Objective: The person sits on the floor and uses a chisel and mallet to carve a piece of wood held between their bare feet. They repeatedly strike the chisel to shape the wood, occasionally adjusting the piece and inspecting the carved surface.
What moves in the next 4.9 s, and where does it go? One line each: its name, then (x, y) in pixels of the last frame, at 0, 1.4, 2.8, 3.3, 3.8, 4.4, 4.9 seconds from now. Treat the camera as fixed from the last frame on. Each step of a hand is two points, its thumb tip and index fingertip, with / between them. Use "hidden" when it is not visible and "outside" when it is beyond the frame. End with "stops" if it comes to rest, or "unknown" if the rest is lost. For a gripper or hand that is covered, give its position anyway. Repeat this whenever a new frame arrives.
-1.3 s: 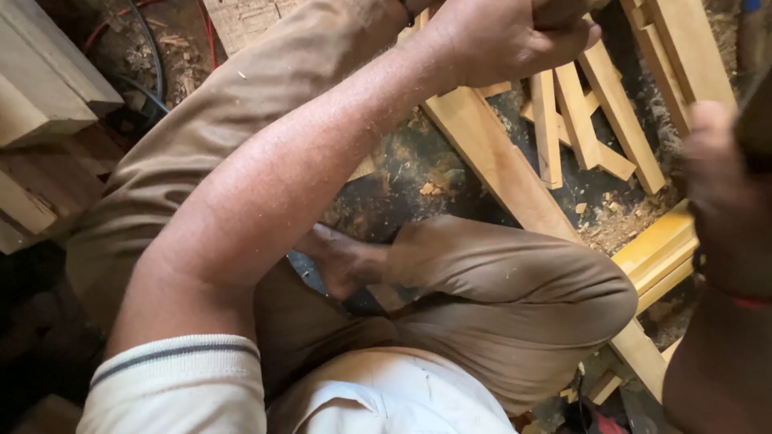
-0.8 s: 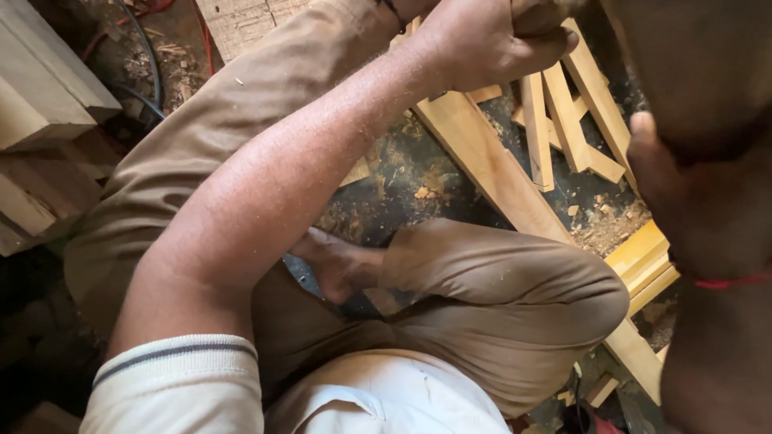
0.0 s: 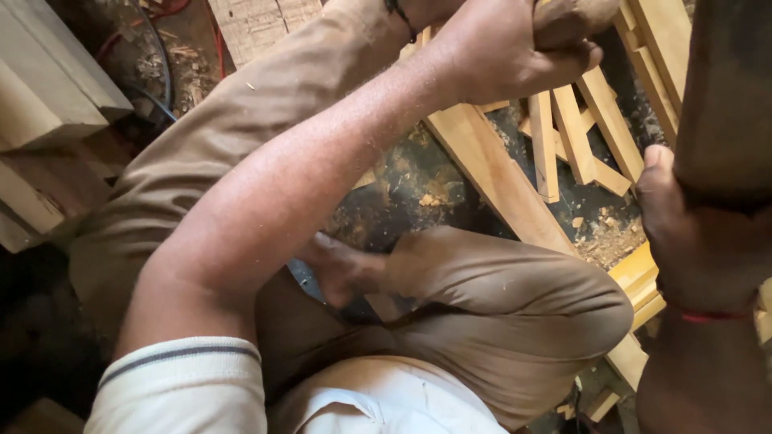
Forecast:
wooden-handled chisel: (557, 27) (540, 40) (550, 26) (572, 47) (563, 15) (556, 22) (534, 9)
tapered wooden mallet: (730, 102) (659, 63) (742, 145) (746, 148) (750, 150) (767, 130) outside
left hand: (591, 56)/(576, 31) (554, 71)/(558, 59) (587, 55)/outside (590, 70)/(612, 0) (589, 47)/(575, 34) (584, 51)/outside (562, 41)/(572, 1)
right hand: (659, 168)/(705, 144) (678, 141)/(737, 88) (668, 170)/(670, 142) (686, 157)/(673, 144) (697, 153)/(686, 145) (683, 133)/(721, 110) (672, 143)/(741, 92)

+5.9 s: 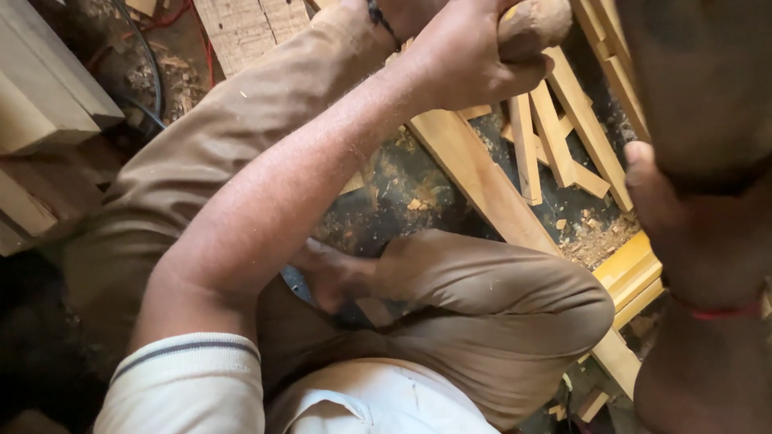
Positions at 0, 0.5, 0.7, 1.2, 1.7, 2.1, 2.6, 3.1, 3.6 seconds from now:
wooden-handled chisel: (521, 34) (531, 50) (532, 47) (520, 49) (495, 49) (524, 63) (523, 200) (536, 217) (513, 221)
tapered wooden mallet: (706, 102) (656, 93) (721, 109) (726, 110) (667, 102) (572, 197) (549, 239) (564, 255) (541, 255)
notched pale wooden strip: hidden hidden hidden hidden hidden (410, 38) (384, 29) (380, 35) outside
left hand: (536, 68)/(543, 11) (540, 87)/(554, 16) (537, 77)/(559, 18) (531, 74)/(548, 26) (511, 76)/(524, 5) (563, 78)/(534, 42) (406, 57)/(367, 44) (407, 54)/(360, 30) (393, 45)/(372, 36)
right hand: (639, 169)/(696, 124) (624, 150)/(728, 96) (629, 148)/(704, 98) (622, 156)/(744, 79) (621, 154)/(703, 86) (543, 262)/(520, 189) (541, 270)/(508, 211) (552, 288)/(517, 226) (530, 290)/(503, 226)

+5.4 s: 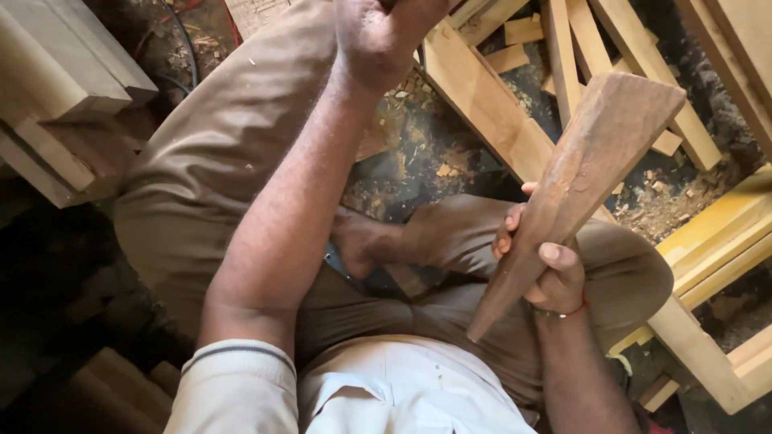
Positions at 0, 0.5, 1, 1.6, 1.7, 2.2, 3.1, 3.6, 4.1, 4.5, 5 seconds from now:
wooden-handled chisel: (384, 5) hidden hidden (409, 21) (407, 19) (407, 11) outside outside outside outside outside
tapered wooden mallet: (569, 193) (558, 193) (626, 141) (568, 32) (582, 43) (545, 30) (584, 35) (588, 44) (716, 60) (680, 40) (611, 25)
right hand: (548, 250)/(528, 188) (526, 262)/(513, 207) (547, 216)/(590, 165) (589, 110)/(638, 15) (580, 118)/(659, 31) (582, 106)/(621, 4) (598, 125)/(682, 39) (594, 126)/(709, 47) (616, 111)/(759, 29) (606, 91)/outside (595, 91)/outside

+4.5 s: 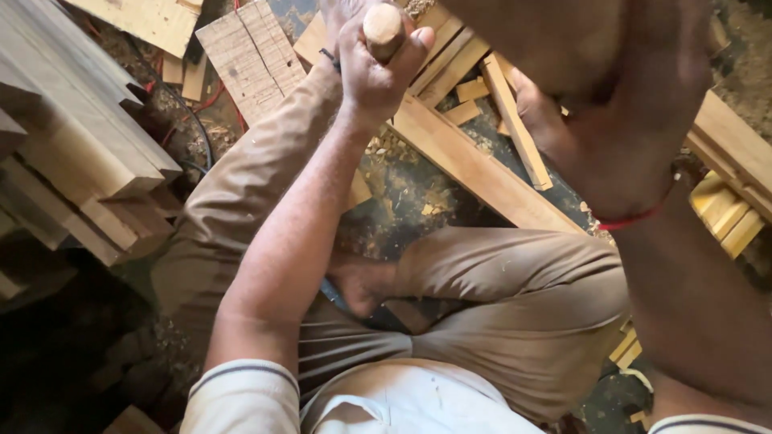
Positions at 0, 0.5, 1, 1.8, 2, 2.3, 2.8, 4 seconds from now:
wooden-handled chisel: (384, 36) (381, 43) (372, 40) (355, 35) (357, 35) (364, 42) (363, 40) (380, 35)
tapered wooden mallet: (567, 42) (520, 43) (491, 52) (539, 49) (538, 49) (533, 47) (533, 50) (546, 49)
left hand: (422, 36)/(410, 42) (423, 45)/(411, 41) (424, 55)/(419, 36) (400, 26)/(387, 44) (402, 24)/(390, 41) (402, 32)/(389, 42) (405, 34)/(391, 41) (413, 42)/(407, 44)
right hand: (534, 91)/outside (530, 94)/(559, 12) (530, 103)/(523, 28) (582, 99)/(596, 12) (581, 96)/(600, 11) (575, 101)/(599, 13) (567, 101)/(597, 13) (553, 92)/(548, 5)

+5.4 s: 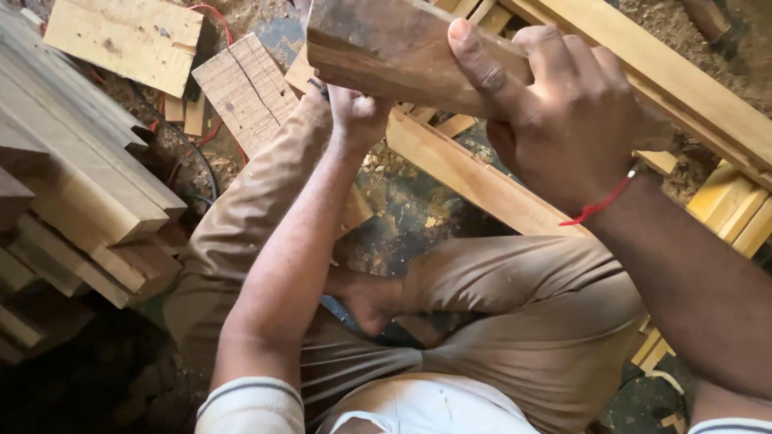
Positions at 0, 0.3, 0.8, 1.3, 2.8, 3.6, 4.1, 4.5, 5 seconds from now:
wooden-handled chisel: hidden hidden hidden hidden (440, 264) (521, 212) (567, 204) (632, 242) (651, 239)
tapered wooden mallet: (458, 66) (462, 54) (461, 58) (474, 60) (466, 286) (484, 308) stops
notched pale wooden strip: hidden hidden hidden hidden (409, 59) (383, 19) (474, 113) (558, 293) (564, 284)
left hand: (401, 73)/(394, 66) (395, 68)/(394, 69) (399, 78)/(391, 69) (406, 80)/(400, 72) (418, 184)/(421, 197) (390, 92)/(378, 93) (423, 191)/(420, 179) (401, 230)/(406, 220) (401, 225)/(396, 227)
right hand: (506, 103)/(473, 38) (530, 108)/(508, 27) (516, 98)/(475, 30) (531, 96)/(487, 38) (473, 275)/(468, 241) (518, 236)/(507, 225) (557, 216)/(546, 208) (633, 254)/(607, 240) (628, 261)/(617, 243)

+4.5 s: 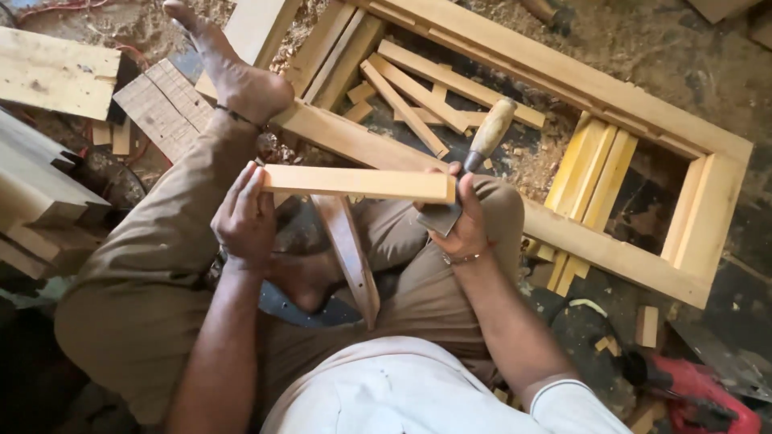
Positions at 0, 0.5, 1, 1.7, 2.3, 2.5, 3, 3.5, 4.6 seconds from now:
wooden-handled chisel: (470, 166) (471, 154) (616, 146) (641, 215) (630, 210) (665, 198) (539, 86) (464, 77) (413, 175)
tapered wooden mallet: (349, 251) (349, 251) (349, 251) (349, 251) (307, 216) (305, 229) (335, 126) (406, 68) (377, 215)
notched pale wooden strip: (358, 183) (354, 170) (537, 73) (635, 136) (574, 111) stops
left hand: (263, 181)/(259, 167) (258, 174)/(250, 174) (354, 276)/(354, 276) (360, 284)/(355, 286) (329, 249)/(287, 205) (329, 239)/(310, 218) (346, 177)/(329, 109) (438, 146)/(386, 67) (211, 63)/(159, 47)
right hand: (473, 176)/(453, 170) (456, 174)/(452, 166) (579, 140)/(581, 141) (619, 185)/(618, 184) (618, 195)/(596, 196) (656, 186)/(636, 192) (549, 84)/(523, 119) (451, 69)/(431, 60) (381, 213)/(417, 199)

